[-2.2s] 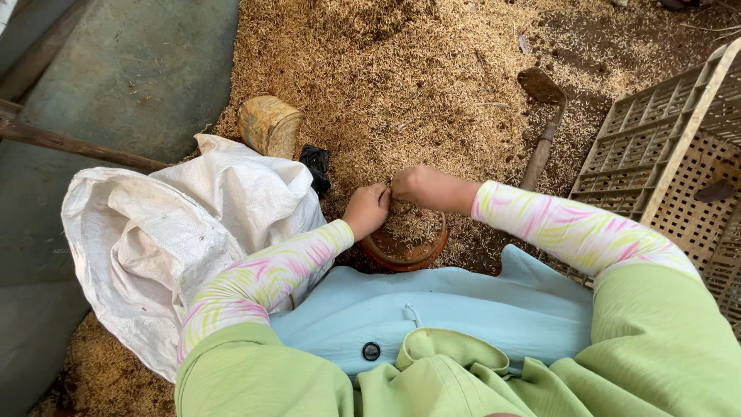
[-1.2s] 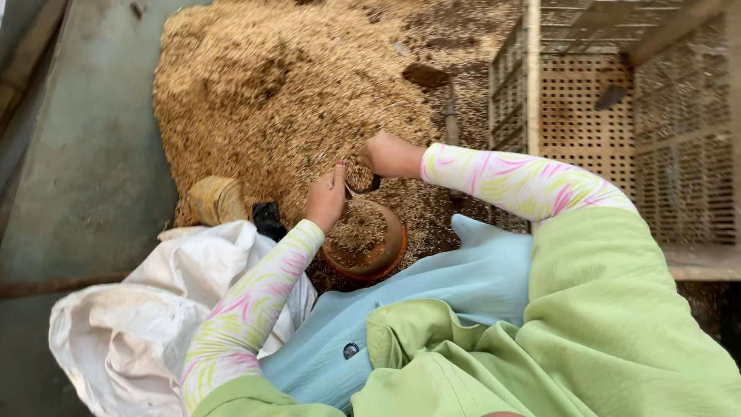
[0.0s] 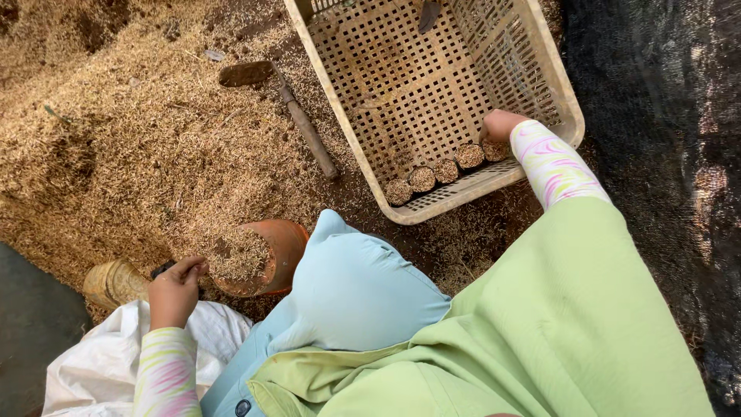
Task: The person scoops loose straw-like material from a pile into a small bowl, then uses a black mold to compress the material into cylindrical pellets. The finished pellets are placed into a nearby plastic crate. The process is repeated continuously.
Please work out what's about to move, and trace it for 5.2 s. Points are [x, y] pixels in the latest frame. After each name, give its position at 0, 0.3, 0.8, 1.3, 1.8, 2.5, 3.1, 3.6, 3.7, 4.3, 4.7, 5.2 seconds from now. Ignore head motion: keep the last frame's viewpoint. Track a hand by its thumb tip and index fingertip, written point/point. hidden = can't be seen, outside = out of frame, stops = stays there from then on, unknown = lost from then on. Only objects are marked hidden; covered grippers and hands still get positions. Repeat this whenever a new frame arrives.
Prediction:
small black plastic planting bag: [162, 270] [162, 270] [162, 270] [152, 273] [129, 246] [146, 228] [165, 216] [179, 216] [181, 218] [203, 235] [209, 245] [222, 246]
left hand: [198, 266]/[202, 258] [194, 272]/[190, 272] [135, 296]/[136, 293] [171, 270]/[168, 270] [113, 252]/[108, 261] [132, 232]/[126, 235] [159, 220]/[142, 225] [169, 227]/[154, 225] [165, 233]/[150, 223] [185, 247]/[185, 235] [189, 249]/[192, 240] [201, 252]/[206, 243]
right hand: [480, 141]/[475, 140] [479, 145]/[472, 136] [455, 85]/[453, 82] [217, 162]/[205, 162] [198, 225]/[198, 225] [141, 238]/[130, 229] [151, 220]/[136, 214] [163, 214]/[157, 212] [170, 208]/[164, 207] [206, 186]/[221, 182] [192, 194]/[193, 187] [194, 214]/[175, 192]

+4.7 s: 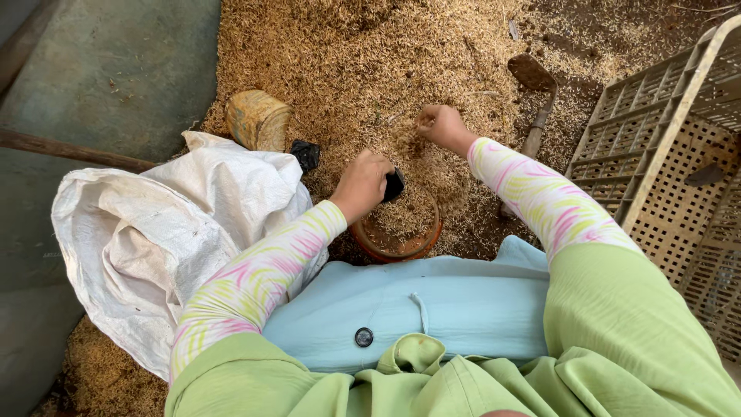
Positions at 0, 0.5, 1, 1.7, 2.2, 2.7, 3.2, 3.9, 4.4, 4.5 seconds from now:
left hand: [384, 177]/[392, 172] [382, 186]/[390, 181] [384, 191]/[396, 182] [383, 193]/[394, 183] [380, 188]/[388, 178] [385, 193]/[388, 185] [387, 187]/[391, 178] stops
right hand: [413, 129]/[413, 122] [392, 143]/[395, 110] [412, 106]/[417, 110] [448, 125]/[452, 116] [409, 141]/[407, 120] [394, 189]/[383, 167] [431, 141]/[430, 135] [401, 163]/[393, 153] [407, 205]/[399, 200] [414, 186]/[397, 189]

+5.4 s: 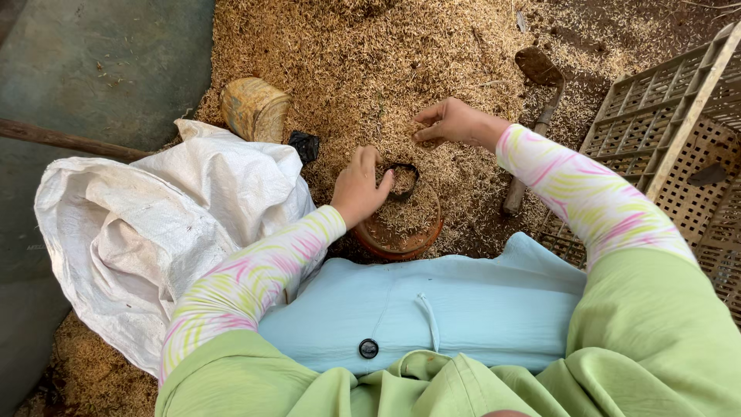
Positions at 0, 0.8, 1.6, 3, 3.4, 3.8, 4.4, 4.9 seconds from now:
left hand: [390, 176]/[376, 167] [385, 185]/[370, 175] [391, 173]/[378, 169] [380, 200]/[395, 189] [381, 202]/[385, 197] [390, 200]/[392, 191] [390, 167]/[386, 165] [385, 175]/[376, 181]
right hand: [415, 136]/[405, 130] [407, 184]/[395, 185] [413, 161]/[405, 156] [423, 145]/[417, 144] [402, 193]/[396, 189] [408, 182]/[403, 182] [402, 109]/[394, 81] [399, 143]/[390, 135]

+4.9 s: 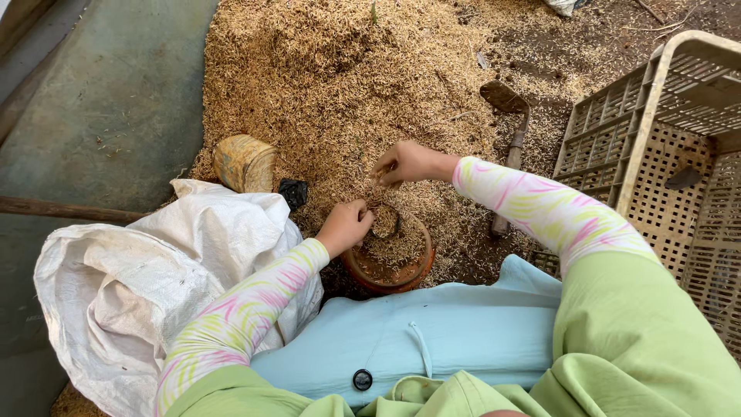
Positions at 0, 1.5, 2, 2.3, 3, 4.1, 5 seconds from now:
small black plastic planting bag: [383, 221] [377, 228] [376, 233] [377, 233] [386, 225] [384, 237] [384, 238]
left hand: [372, 213]/[364, 220] [369, 217]/[365, 224] [367, 220]/[366, 229] [369, 221]/[369, 229] [375, 227]/[370, 248] [379, 235]/[382, 246] [377, 237]/[382, 249]
right hand: [381, 182]/[372, 176] [384, 227]/[379, 219] [394, 234]/[375, 227] [390, 232]/[375, 227] [395, 189]/[385, 191] [394, 230]/[379, 225] [397, 236]/[386, 231]

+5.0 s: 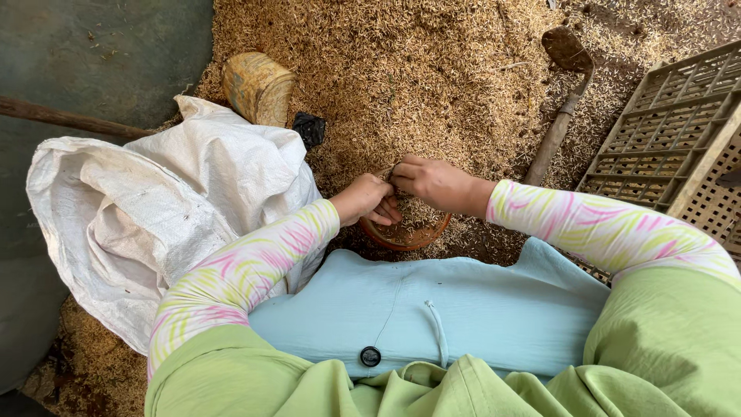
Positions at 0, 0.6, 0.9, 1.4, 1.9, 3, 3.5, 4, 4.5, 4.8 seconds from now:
small black plastic planting bag: [399, 191] [403, 188] [404, 183] [456, 155] outside [694, 326] stops
left hand: [392, 189]/[396, 203] [387, 182]/[387, 195] [396, 173]/[387, 190] [432, 147]/[431, 163] [437, 199]/[433, 202] [372, 225]/[361, 216] [347, 224]/[340, 215] [338, 227]/[330, 218] stops
right hand: [415, 192]/[403, 185] [420, 178]/[396, 177] [405, 172]/[410, 162] [467, 143]/[476, 145] outside [720, 317]/[718, 324] [712, 333]/[719, 341] [675, 347]/[667, 340] [664, 347]/[653, 322] [693, 336]/[692, 343]

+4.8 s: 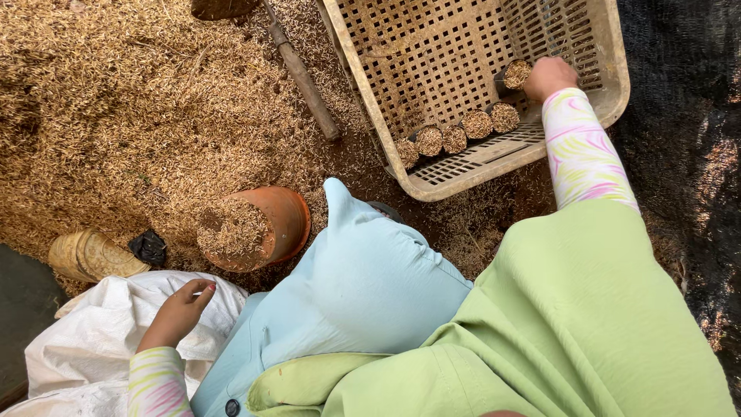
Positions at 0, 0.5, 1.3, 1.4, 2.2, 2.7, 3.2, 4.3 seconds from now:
small black plastic planting bag: [513, 78] [515, 79] [511, 80] [511, 81] [530, 112] [529, 113] hidden hidden
small black plastic planting bag: [147, 247] [147, 247] [147, 247] [147, 247] [147, 247] [147, 247] [156, 237] [153, 171]
left hand: [213, 287]/[211, 285] [213, 288]/[210, 286] [214, 290]/[210, 288] [215, 289]/[212, 288] [212, 291]/[208, 288] [195, 291]/[193, 287] [131, 258]/[133, 256] [107, 205]/[113, 197]
right hand: [530, 85]/[538, 88] [441, 137]/[411, 139] [529, 60]/[502, 55] [523, 66]/[500, 65] [524, 99]/[514, 100] [510, 96]/[510, 91] [370, 52]/[350, 40] [117, 188]/[115, 185]

